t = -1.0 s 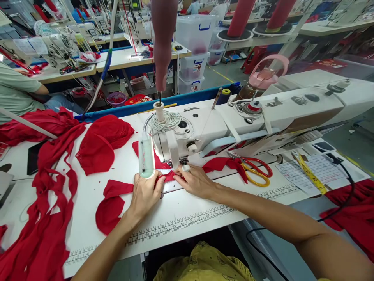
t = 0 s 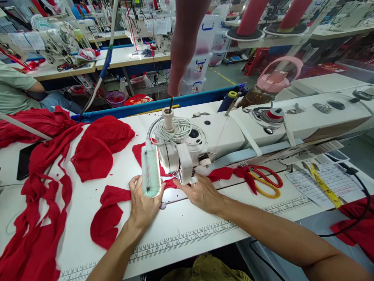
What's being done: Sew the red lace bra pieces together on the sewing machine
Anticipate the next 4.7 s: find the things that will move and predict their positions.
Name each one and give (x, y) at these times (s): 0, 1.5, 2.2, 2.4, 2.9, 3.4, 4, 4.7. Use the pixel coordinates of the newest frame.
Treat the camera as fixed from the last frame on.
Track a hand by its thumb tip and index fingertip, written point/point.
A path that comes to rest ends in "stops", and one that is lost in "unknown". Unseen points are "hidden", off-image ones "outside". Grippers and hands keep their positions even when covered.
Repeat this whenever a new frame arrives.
left hand: (161, 183)/(162, 186) (159, 183)/(162, 182) (160, 183)/(161, 187) (159, 181)/(159, 185) (176, 193)/(177, 179) (172, 191)/(175, 182) (168, 192)/(176, 183) (163, 193)/(174, 183)
right hand: (188, 181)/(175, 178) (187, 182)/(175, 177) (186, 182)/(174, 176) (187, 182)/(174, 176) (183, 184)/(176, 180) (185, 184)/(174, 178) (179, 185)/(181, 183) (178, 186)/(174, 179)

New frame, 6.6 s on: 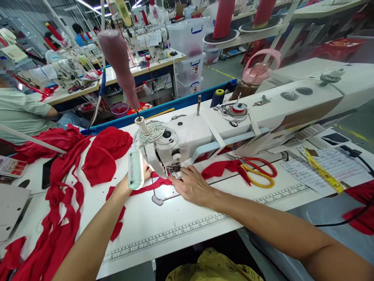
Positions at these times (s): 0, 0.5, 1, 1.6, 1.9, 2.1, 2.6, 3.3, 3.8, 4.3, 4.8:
red lace bra being assembled: (160, 183) (159, 182) (161, 183) (167, 183) (168, 182) (167, 181) (169, 182) (169, 181) (166, 181) (161, 181) (152, 177)
left hand: (152, 168)/(149, 169) (155, 178)/(152, 179) (162, 182)/(165, 182) (163, 183)/(170, 181) (162, 185)/(170, 182) (161, 186)/(170, 185) (162, 188)/(172, 186) (161, 188)/(170, 185) (165, 192)/(173, 189) (162, 189)/(170, 183) (159, 185)/(169, 182)
right hand: (175, 181)/(170, 178) (176, 180)/(172, 179) (174, 181)/(170, 178) (175, 181)/(177, 184) (175, 180)/(176, 183) (175, 181)/(176, 182) (175, 181)/(175, 181) (176, 180)/(176, 181) (178, 179)/(177, 181) (177, 181)/(180, 186) (177, 181)/(175, 181)

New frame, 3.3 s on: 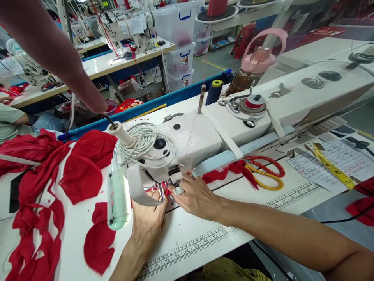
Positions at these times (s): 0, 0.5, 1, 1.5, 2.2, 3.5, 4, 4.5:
red lace bra being assembled: (165, 193) (162, 193) (156, 193) (145, 189) (144, 185) (159, 191) (161, 196) (165, 197)
left hand: (157, 202)/(168, 197) (162, 208)/(172, 201) (157, 205)/(167, 195) (154, 200)/(166, 193) (153, 196)/(164, 192) (150, 194)/(152, 192) (156, 199)/(162, 196) (158, 201)/(169, 196)
right hand: (174, 190)/(174, 191) (176, 189)/(176, 191) (175, 191)/(179, 196) (175, 191)/(172, 191) (176, 191)/(172, 190) (171, 207)/(165, 193) (173, 223)/(168, 203) (174, 218)/(172, 208)

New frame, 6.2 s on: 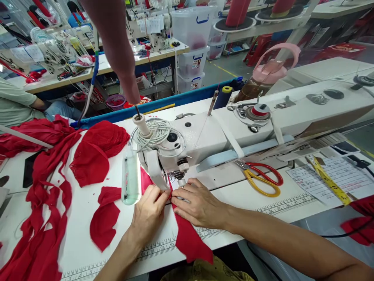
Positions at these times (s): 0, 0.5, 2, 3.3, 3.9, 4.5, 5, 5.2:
red lace bra being assembled: (171, 199) (170, 197) (172, 204) (168, 214) (166, 213) (167, 205) (164, 196) (154, 187)

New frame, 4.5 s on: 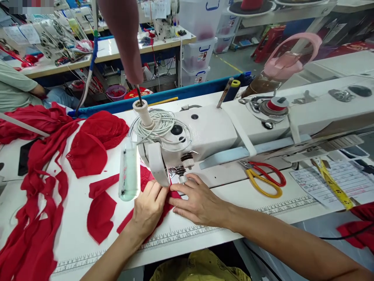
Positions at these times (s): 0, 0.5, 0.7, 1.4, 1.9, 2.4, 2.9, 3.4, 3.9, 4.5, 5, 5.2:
red lace bra being assembled: (166, 200) (163, 190) (153, 181) (145, 175) (143, 173) (144, 174) (144, 169) (143, 166) (122, 165) (115, 240) (137, 229) (149, 216)
left hand: (162, 188)/(168, 184) (160, 184)/(167, 182) (157, 184)/(165, 184) (156, 187)/(167, 185) (157, 183)/(167, 182) (159, 189)/(168, 182) (156, 182)/(166, 175) (156, 181)/(164, 172) (136, 182)/(148, 176) (98, 246)/(96, 223) (124, 172)/(140, 159) (143, 170)/(152, 161)
right hand: (173, 208)/(169, 200) (171, 204)/(168, 194) (172, 204)/(168, 195) (172, 203)/(170, 193) (171, 200)/(170, 188) (176, 182)/(173, 180) (176, 180)/(177, 179) (184, 171)/(179, 170) (177, 177)/(177, 180) (100, 229)/(93, 226) (144, 215)/(148, 197) (169, 204)/(168, 183)

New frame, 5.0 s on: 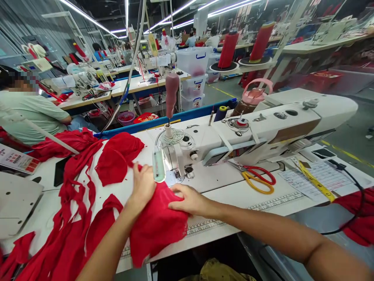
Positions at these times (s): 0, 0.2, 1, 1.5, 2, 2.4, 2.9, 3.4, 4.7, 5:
red lace bra being assembled: (159, 219) (167, 213) (170, 208) (171, 208) (172, 205) (172, 202) (168, 198) (157, 217) (194, 214) (183, 218)
left hand: (147, 174)/(158, 165) (159, 175)/(166, 168) (178, 189)/(172, 173) (177, 190)/(175, 177) (176, 188)/(179, 179) (175, 186)/(178, 180) (171, 182)/(174, 178) (148, 201)/(153, 191) (160, 242)/(165, 244) (106, 215)/(111, 200)
right hand: (164, 206)/(166, 196) (182, 203)/(180, 185) (186, 192)/(188, 193) (184, 207)/(186, 201) (183, 205)/(184, 198) (183, 202)/(184, 196) (184, 200)/(181, 194) (173, 192)/(169, 190) (245, 214)/(233, 202) (253, 225)/(241, 228)

